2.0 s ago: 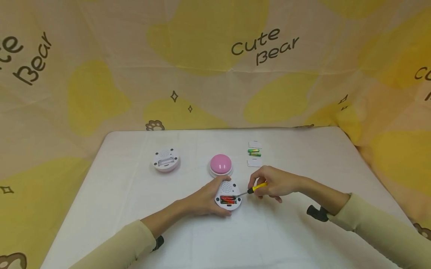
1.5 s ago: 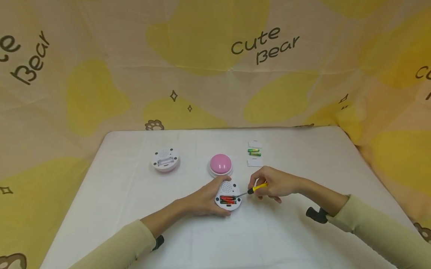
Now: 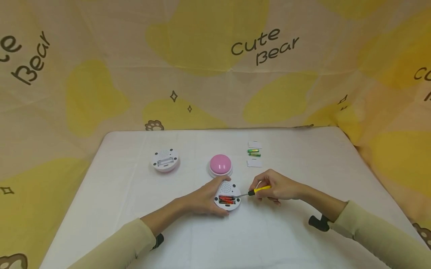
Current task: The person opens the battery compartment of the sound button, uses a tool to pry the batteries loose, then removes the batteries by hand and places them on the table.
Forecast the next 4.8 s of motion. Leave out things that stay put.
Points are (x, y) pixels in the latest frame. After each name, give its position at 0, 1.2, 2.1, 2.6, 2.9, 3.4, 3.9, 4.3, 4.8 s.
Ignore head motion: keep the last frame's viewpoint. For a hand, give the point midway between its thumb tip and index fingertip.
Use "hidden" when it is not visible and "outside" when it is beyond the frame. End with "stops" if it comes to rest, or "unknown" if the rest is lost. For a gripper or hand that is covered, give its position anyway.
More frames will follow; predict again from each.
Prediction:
yellow-handled screwdriver: (253, 192) (254, 192) (258, 191) (265, 167) (272, 147) (279, 142) (280, 144) (280, 148) (279, 151)
right hand: (252, 196) (253, 196) (256, 195) (261, 170) (271, 150) (277, 144) (277, 147) (276, 150) (273, 154)

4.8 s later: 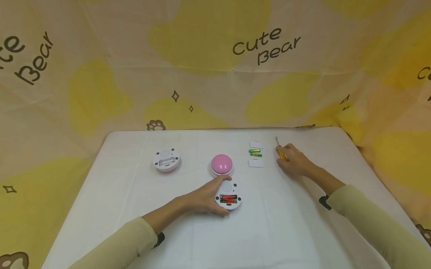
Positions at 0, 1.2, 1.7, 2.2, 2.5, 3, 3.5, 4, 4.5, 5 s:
red and black battery: (229, 197) (229, 197) (229, 197) (228, 196) (228, 197) (231, 195) (243, 178) (254, 167) stops
right hand: (275, 154) (234, 181) (230, 193) (229, 196) (230, 196) (230, 194) (242, 176) (253, 166) (253, 168) (243, 175)

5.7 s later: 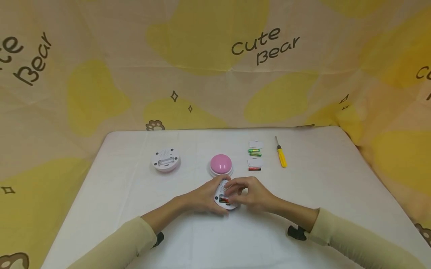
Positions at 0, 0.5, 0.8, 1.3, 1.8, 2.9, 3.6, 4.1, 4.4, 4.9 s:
round sound button with white base: (227, 195) (228, 195) (228, 195) (227, 195) (228, 195) (228, 196) (222, 195) (204, 164) (197, 158) (197, 158)
red and black battery: (225, 200) (225, 200) (226, 199) (226, 199) (232, 187) (255, 173) stops
left hand: (228, 197) (227, 196) (227, 196) (227, 196) (228, 196) (228, 196) (222, 194) (204, 161) (198, 155) (195, 155)
right hand: (224, 196) (222, 200) (221, 200) (221, 199) (229, 186) (251, 173) (250, 174) (253, 157) (252, 151) (250, 149)

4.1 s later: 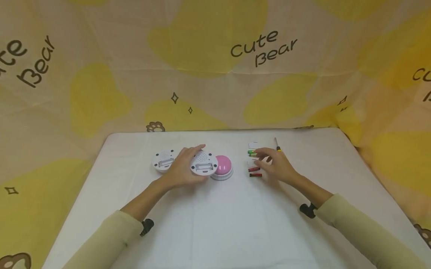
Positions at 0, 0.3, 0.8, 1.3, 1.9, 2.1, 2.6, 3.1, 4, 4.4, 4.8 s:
round sound button with white base: (203, 164) (197, 158) stops
pink and white sound button: (223, 167) (223, 167) (223, 167) (223, 167) (222, 167) (222, 167) (223, 165) (228, 155) (225, 163) (227, 173) (226, 177)
white battery cover: hidden hidden hidden hidden hidden hidden hidden hidden (228, 156) (230, 168) (226, 171)
left hand: (204, 162) (198, 156) (195, 156) (209, 158) (221, 166) (222, 167) (224, 164) (227, 153) (224, 159) (227, 170) (226, 174)
right hand: (252, 158) (251, 151) (250, 150) (249, 150) (244, 153) (244, 155) (245, 152) (249, 149) (245, 152) (246, 155) (241, 167)

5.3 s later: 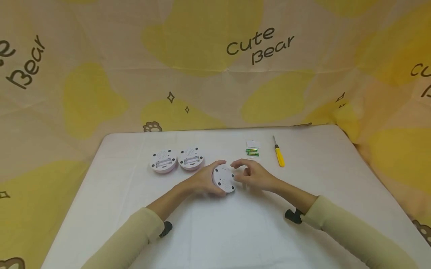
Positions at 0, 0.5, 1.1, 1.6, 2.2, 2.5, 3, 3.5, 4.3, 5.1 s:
white battery cover: (224, 172) (224, 173) (225, 174) (224, 174) (224, 175) (224, 175) (224, 174) (224, 174) (234, 172) (253, 181)
right hand: (230, 174) (224, 178) (223, 179) (223, 179) (224, 178) (224, 179) (224, 179) (224, 178) (238, 171) (254, 181)

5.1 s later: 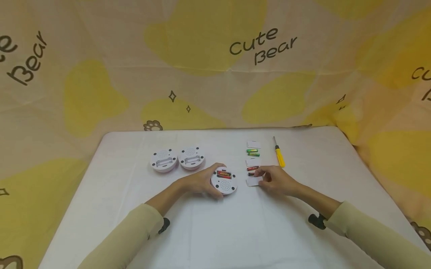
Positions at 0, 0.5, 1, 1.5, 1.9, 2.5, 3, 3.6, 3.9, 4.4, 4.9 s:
yellow-handled screwdriver: (278, 152) (278, 152) (278, 152) (278, 152) (278, 152) (279, 152) (279, 149) (270, 150) (262, 158) (256, 168) (250, 172)
right hand: (254, 181) (254, 182) (266, 156) (272, 150) (272, 154) (273, 154) (274, 151) (265, 152) (257, 159) (251, 170) (247, 175)

